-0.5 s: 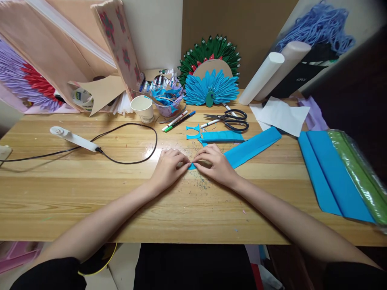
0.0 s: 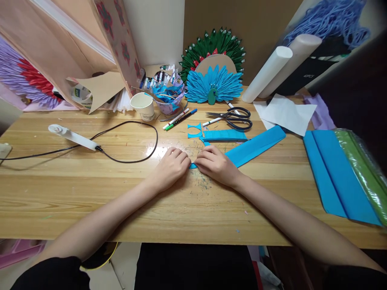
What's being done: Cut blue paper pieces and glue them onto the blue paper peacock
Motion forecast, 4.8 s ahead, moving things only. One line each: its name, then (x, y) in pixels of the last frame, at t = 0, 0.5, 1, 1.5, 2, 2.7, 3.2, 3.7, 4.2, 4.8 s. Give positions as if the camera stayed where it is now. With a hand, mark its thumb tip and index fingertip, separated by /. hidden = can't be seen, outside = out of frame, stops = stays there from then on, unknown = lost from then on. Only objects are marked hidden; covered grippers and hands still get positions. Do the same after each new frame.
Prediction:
left hand: (190, 163)/(187, 165) (190, 172)/(189, 170) (191, 171)/(188, 171) (191, 171)/(187, 172) (192, 166)/(191, 165) (191, 165)/(191, 166) (190, 165)/(188, 166) (187, 165)/(183, 167) (182, 165)/(183, 163) (190, 164)/(191, 166)

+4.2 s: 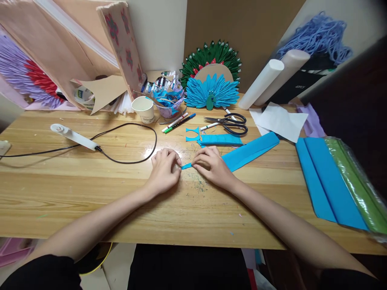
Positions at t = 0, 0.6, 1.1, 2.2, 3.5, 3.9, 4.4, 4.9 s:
left hand: (179, 167)/(180, 165) (187, 167)/(188, 168) (189, 167)/(188, 168) (184, 164)/(180, 168) (181, 176)/(180, 175) (182, 169)/(180, 167) (188, 165)/(186, 167) (190, 166)/(189, 173)

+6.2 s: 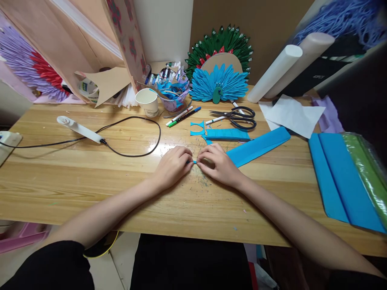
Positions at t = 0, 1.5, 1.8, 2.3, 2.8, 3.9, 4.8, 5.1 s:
left hand: (193, 163)/(192, 162) (185, 159)/(188, 158) (186, 155)/(186, 157) (192, 156)/(189, 159) (198, 162)/(194, 157) (198, 161)/(193, 162) (195, 158)/(190, 157) (195, 158)/(191, 158)
right hand: (200, 163)/(198, 164) (203, 166)/(198, 167) (198, 162)/(196, 162) (197, 164)/(194, 162) (196, 161)/(197, 164) (202, 155)/(204, 160) (200, 160)/(202, 163) (200, 159)/(200, 159)

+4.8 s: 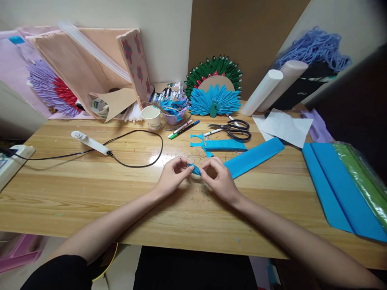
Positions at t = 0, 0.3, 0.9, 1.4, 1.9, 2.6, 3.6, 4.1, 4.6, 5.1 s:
small folded blue paper feather: (195, 169) (194, 169) (193, 166) (195, 165) (194, 163) (178, 155) (96, 163) (93, 163) (94, 166) (81, 163)
left hand: (196, 168)/(191, 167) (196, 168)/(192, 168) (193, 164)/(190, 165) (193, 164)/(190, 167) (189, 161)/(188, 160) (171, 154)/(174, 149) (88, 164)/(92, 163) (84, 167)/(87, 165) (82, 167)/(88, 165) (71, 165)/(83, 170)
right hand: (200, 169)/(202, 172) (200, 169)/(200, 169) (201, 170)/(200, 169) (203, 167)/(202, 168) (205, 166)/(203, 167) (185, 159)/(187, 165) (97, 168)/(108, 174) (92, 165)/(103, 169) (94, 163)/(106, 165) (94, 153)/(101, 150)

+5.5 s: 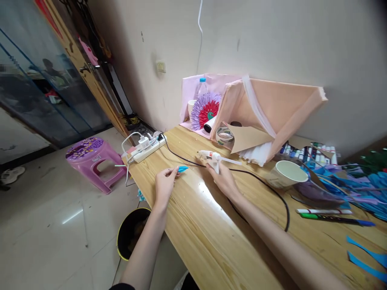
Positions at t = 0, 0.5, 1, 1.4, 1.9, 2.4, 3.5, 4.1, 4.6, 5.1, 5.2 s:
small folded blue paper feather: (182, 169) (186, 173) (186, 172) (187, 173) (187, 173) (188, 172) (200, 176) (215, 187) stops
white hot glue gun: (212, 159) (210, 178) (210, 177) (211, 177) (211, 177) (214, 175) (216, 161) (220, 163) stops
left hand: (180, 167)/(180, 170) (183, 169)/(184, 171) (184, 170)/(185, 171) (186, 170)/(186, 173) (187, 170)/(187, 173) (187, 171)/(187, 173) (196, 173)/(197, 178) (211, 183)/(212, 188) (213, 186)/(214, 190) stops
right hand: (208, 165)/(207, 170) (209, 186)/(212, 200) (210, 187)/(215, 199) (211, 186)/(216, 199) (211, 186)/(216, 198) (213, 184)/(217, 195) (216, 173)/(219, 169) (229, 190)/(224, 190) (229, 192)/(223, 193) stops

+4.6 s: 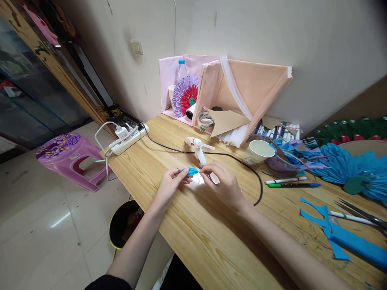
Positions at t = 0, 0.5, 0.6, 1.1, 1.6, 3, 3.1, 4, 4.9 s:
small folded blue paper feather: (192, 172) (192, 172) (192, 172) (178, 165) (171, 162) (173, 164) (173, 164) (164, 159) outside
white hot glue gun: (197, 147) (197, 147) (197, 147) (196, 147) (203, 158) (200, 165) (200, 164) (185, 136) (269, 157)
left hand: (190, 170)/(192, 173) (190, 170)/(191, 173) (190, 170)/(190, 173) (175, 165)/(176, 166) (169, 162)/(169, 163) (170, 163)/(171, 164) (170, 163)/(171, 164) (161, 164)/(162, 163) outside
right hand: (204, 173)/(200, 175) (204, 174)/(201, 175) (204, 174)/(201, 175) (198, 159)/(205, 154) (204, 170)/(202, 174) (203, 177)/(207, 186) (203, 177)/(208, 186) (184, 145)/(183, 145) outside

